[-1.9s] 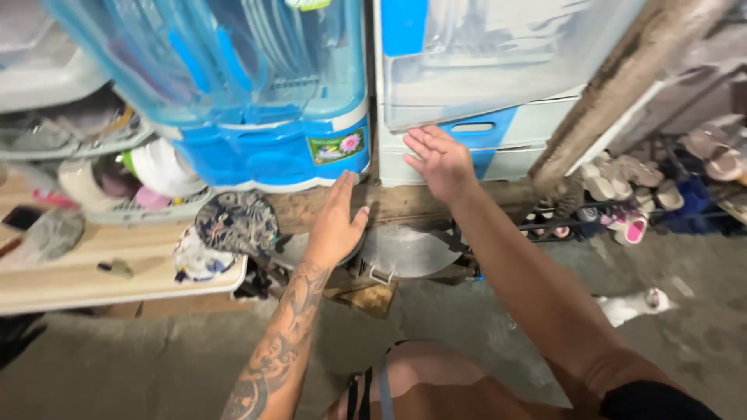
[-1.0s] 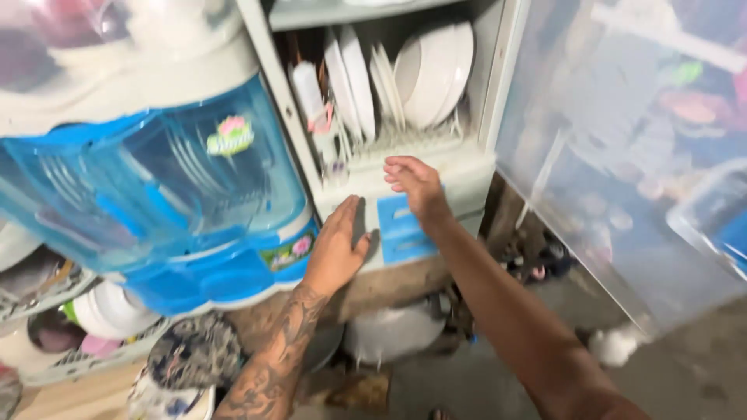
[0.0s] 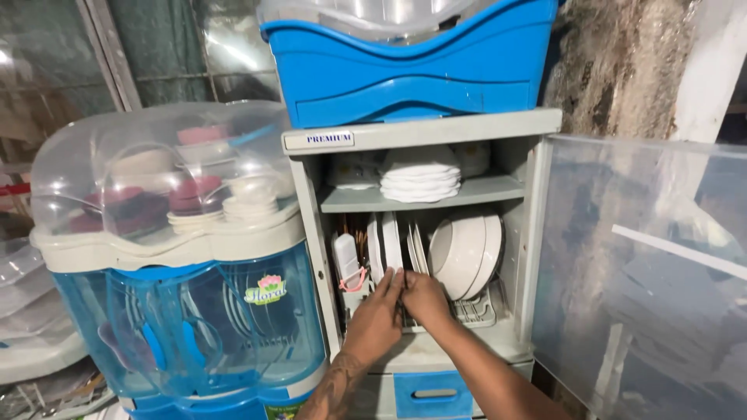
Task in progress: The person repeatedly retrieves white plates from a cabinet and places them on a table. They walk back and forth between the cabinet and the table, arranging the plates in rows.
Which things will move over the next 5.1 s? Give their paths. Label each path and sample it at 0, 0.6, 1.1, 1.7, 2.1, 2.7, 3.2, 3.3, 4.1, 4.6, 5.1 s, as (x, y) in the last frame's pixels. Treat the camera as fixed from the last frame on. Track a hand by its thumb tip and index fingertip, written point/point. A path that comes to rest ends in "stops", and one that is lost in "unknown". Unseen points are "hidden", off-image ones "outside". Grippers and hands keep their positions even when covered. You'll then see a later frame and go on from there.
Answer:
white scalloped plate: (392, 243) (415, 264) (439, 297) outside outside outside outside outside outside outside outside
left hand: (393, 316)/(400, 270) (402, 309)/(398, 262) (410, 312)/(393, 281) outside outside outside outside outside outside outside outside
right hand: (403, 281)/(400, 282) (421, 297)/(423, 290) (463, 356)/(466, 348) outside outside unknown

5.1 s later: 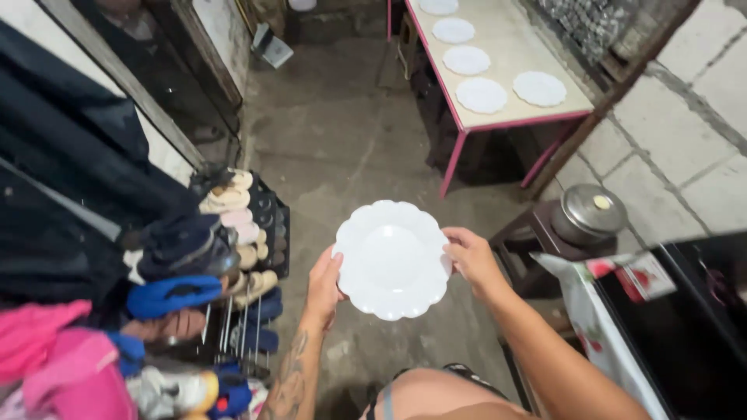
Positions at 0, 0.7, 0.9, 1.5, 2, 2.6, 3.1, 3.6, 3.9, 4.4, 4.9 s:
white scalloped plate: (392, 259) (357, 119) (354, 98) (321, 27) outside outside outside outside outside outside outside
left hand: (339, 257)/(347, 243) (319, 111)/(322, 107) (319, 91)/(320, 87) (288, 8)/(295, 13) outside outside outside outside outside outside outside
right hand: (446, 247)/(440, 234) (393, 104)/(388, 99) (387, 80)/(384, 77) (350, 16)/(348, 15) outside outside outside outside outside outside outside

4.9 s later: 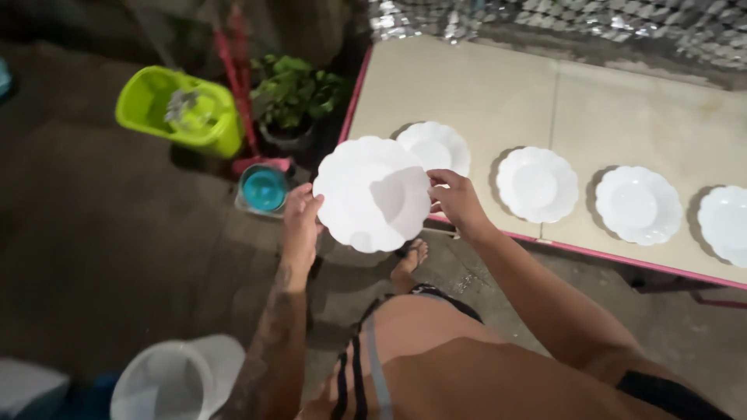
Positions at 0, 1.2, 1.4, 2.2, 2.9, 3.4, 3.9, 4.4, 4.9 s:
white scalloped plate: (372, 194) (405, 90) (405, 85) (408, 78) (418, 75) (418, 75) hidden hidden hidden
left hand: (317, 197)/(311, 185) (368, 68)/(372, 68) (371, 65)/(376, 63) (380, 64)/(373, 54) (458, 109)/(470, 94) (597, 257)/(628, 242) outside outside outside
right hand: (431, 191)/(423, 179) (442, 89)/(443, 77) (441, 84)/(441, 74) (444, 84)/(454, 77) (499, 135)/(520, 131) (617, 330)/(650, 341) outside outside outside

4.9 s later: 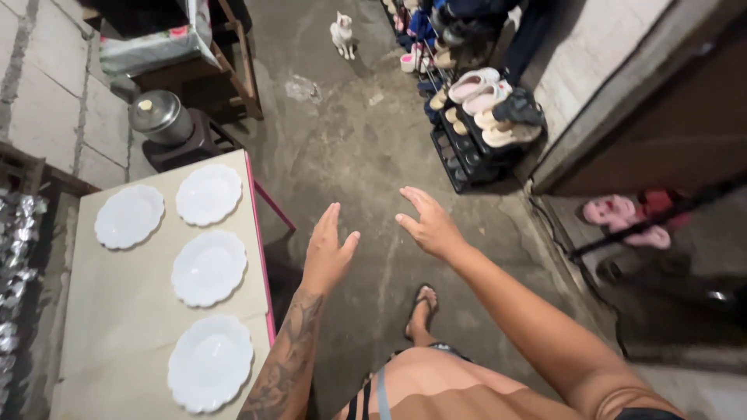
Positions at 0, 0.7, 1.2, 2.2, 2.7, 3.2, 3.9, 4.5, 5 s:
left hand: (355, 235)/(335, 204) (344, 98)/(324, 75) (293, 15)/outside outside outside outside outside outside outside
right hand: (400, 217)/(405, 190) (377, 75)/(376, 63) (331, 4)/outside outside outside outside outside outside outside

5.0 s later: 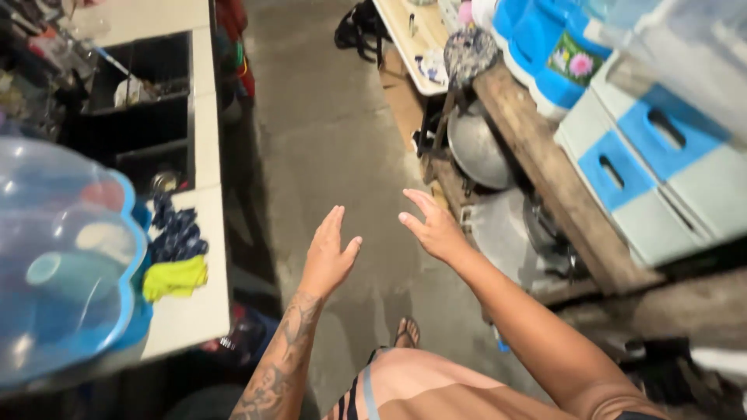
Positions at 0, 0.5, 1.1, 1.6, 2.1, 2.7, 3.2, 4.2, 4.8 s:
translucent cabinet door with blue handle: (691, 58) (691, 58) (691, 58) outside outside outside stops
left hand: (358, 241)/(339, 209) (390, 155)/(378, 125) (474, 76)/(489, 49) (581, 57)/(610, 17) (559, 53)/(578, 47) outside outside outside outside
right hand: (403, 216)/(407, 192) (432, 133)/(439, 114) (533, 72)/(558, 62) (629, 84)/(644, 93) (594, 116)/(595, 112) outside outside outside outside

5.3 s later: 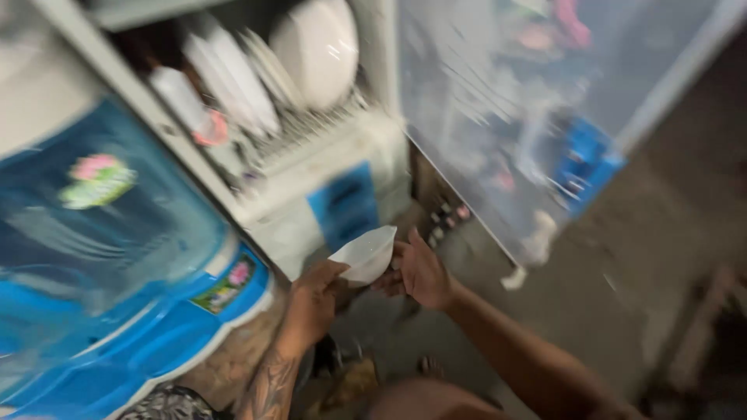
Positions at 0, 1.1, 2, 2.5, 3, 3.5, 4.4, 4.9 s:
white scalloped bowl: (365, 255) (656, 254) outside outside outside outside outside outside
left hand: (335, 284)/(344, 268) (613, 247)/(623, 242) (727, 165)/(735, 167) outside outside outside outside outside
right hand: (417, 229)/(375, 245) (706, 277)/(679, 267) outside outside outside outside outside outside

